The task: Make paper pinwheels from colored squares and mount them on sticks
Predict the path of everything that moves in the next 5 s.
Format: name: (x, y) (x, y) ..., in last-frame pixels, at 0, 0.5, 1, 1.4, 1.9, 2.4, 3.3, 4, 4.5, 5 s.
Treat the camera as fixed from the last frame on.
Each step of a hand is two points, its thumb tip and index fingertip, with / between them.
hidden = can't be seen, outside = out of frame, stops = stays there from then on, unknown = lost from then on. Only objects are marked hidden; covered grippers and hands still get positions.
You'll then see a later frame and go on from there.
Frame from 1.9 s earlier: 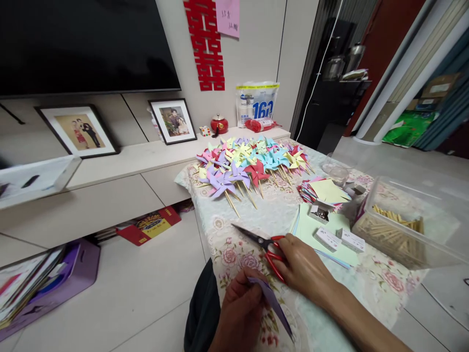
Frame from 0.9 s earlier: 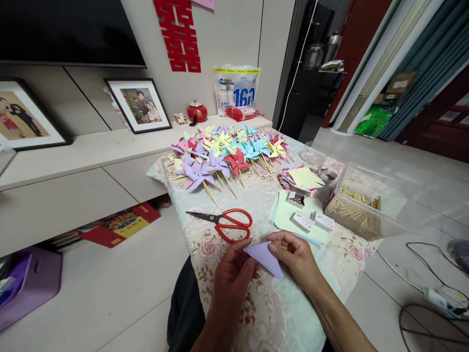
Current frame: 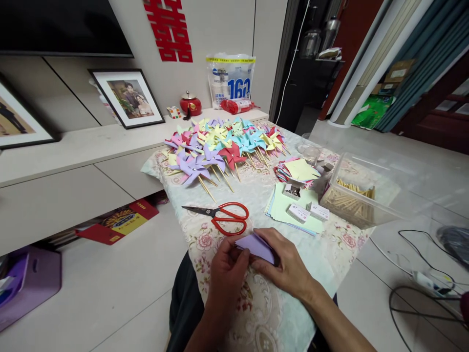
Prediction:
purple paper square: (256, 246) (266, 251) (270, 251) (278, 252) (269, 246) (265, 259) (276, 234) (270, 226) (267, 227) (263, 226)
left hand: (251, 248)/(246, 240) (249, 244)/(251, 249) (272, 269)/(265, 260) (281, 278)/(267, 239) (265, 252)/(265, 258) (266, 250)/(264, 257) (282, 240)/(278, 231) (274, 227)/(273, 220) (270, 226)/(267, 219) (265, 224)/(261, 215)
right hand: (253, 263)/(252, 231) (269, 242)/(264, 232) (270, 242)/(267, 235) (273, 241)/(271, 228) (271, 248)/(267, 224) (276, 240)/(270, 226) (287, 226)/(288, 220) (280, 231)/(280, 226) (279, 232)/(278, 224) (287, 236)/(285, 225)

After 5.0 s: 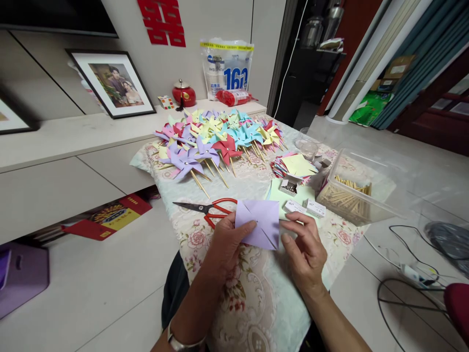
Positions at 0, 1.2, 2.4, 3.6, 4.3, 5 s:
purple paper square: (257, 224) (255, 223) (255, 230) (255, 233) (255, 232) (256, 240)
left hand: (259, 222)/(256, 212) (261, 226)/(257, 217) (260, 239)/(261, 236) (262, 234)/(258, 239) (262, 235)/(259, 239) (255, 242)/(253, 245)
right hand: (282, 234)/(280, 224) (267, 243)/(259, 240) (264, 237)/(269, 244) (263, 238)/(269, 247) (262, 236)/(269, 245) (283, 225)/(281, 206)

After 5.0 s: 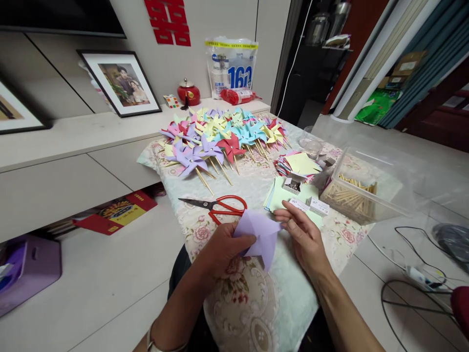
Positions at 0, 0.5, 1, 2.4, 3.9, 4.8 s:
purple paper square: (259, 236) (258, 245) (258, 245) (256, 231) stops
left hand: (258, 237)/(257, 240) (254, 247)/(257, 245) (258, 247)/(257, 247) (260, 231)/(257, 222) (262, 232)/(259, 226) (262, 234)/(261, 229)
right hand: (286, 221)/(284, 203) (260, 249)/(255, 213) (258, 249)/(251, 214) (263, 224)/(261, 209) (260, 231)/(262, 233) (262, 230)/(264, 235)

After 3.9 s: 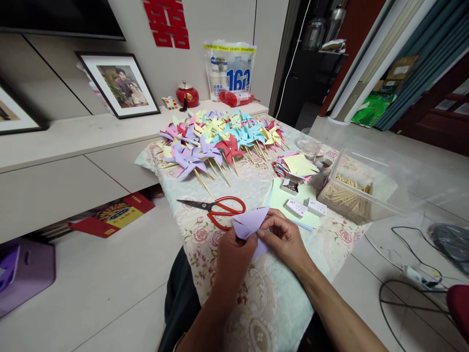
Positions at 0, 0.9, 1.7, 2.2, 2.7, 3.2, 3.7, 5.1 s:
left hand: (261, 232)/(257, 227) (261, 234)/(260, 230) (260, 232)/(259, 226) (260, 231)/(259, 226) (260, 230)/(257, 225) (263, 234)/(262, 227) (250, 224)/(249, 222) (255, 232)/(256, 232)
right hand: (259, 232)/(261, 234) (261, 231)/(263, 235) (261, 230)/(262, 234) (264, 226)/(264, 224) (268, 223)/(270, 201) (261, 231)/(266, 201) (271, 222)/(269, 210) (260, 236)/(262, 242)

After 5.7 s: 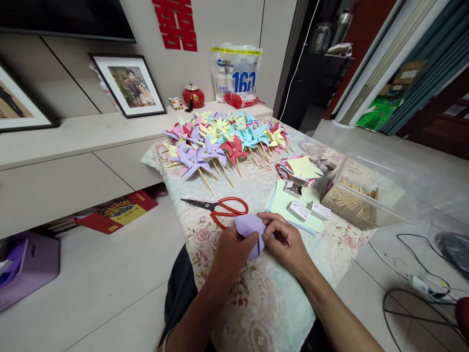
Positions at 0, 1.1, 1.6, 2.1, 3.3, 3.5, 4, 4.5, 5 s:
purple paper square: (252, 234) (252, 233) (255, 236) (258, 244) (260, 241) (261, 241) (268, 233) (268, 230) (260, 229)
left hand: (260, 233)/(261, 232) (260, 235)/(261, 237) (252, 243)/(254, 243) (248, 248)/(250, 253) (254, 242)/(254, 241) (255, 241)/(254, 241) (260, 217)/(261, 235) (275, 231)/(271, 223) (264, 228)/(261, 225)
right hand: (264, 236)/(267, 242) (264, 237)/(265, 244) (277, 227)/(276, 208) (261, 248)/(255, 218) (260, 243)/(255, 214) (260, 243)/(256, 215) (268, 231)/(270, 206) (270, 228)/(273, 204) (273, 225)/(272, 206)

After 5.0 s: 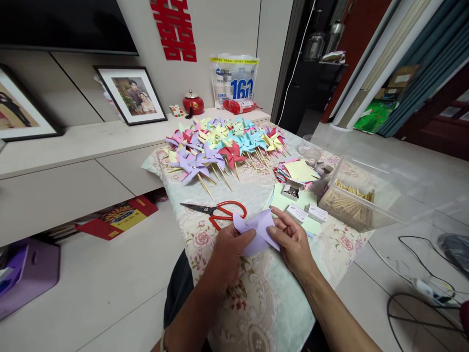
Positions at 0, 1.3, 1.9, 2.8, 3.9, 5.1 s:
purple paper square: (257, 232) (248, 235) (250, 235) (249, 236) (250, 249) (259, 240)
left hand: (261, 231)/(259, 228) (254, 233)/(252, 235) (257, 235)/(255, 235) (254, 236)/(253, 238) (243, 250)/(244, 253) (251, 228)/(255, 245)
right hand: (270, 227)/(269, 209) (257, 243)/(259, 251) (258, 240)/(263, 247) (257, 240)/(260, 247) (258, 253)/(251, 216) (260, 242)/(260, 210)

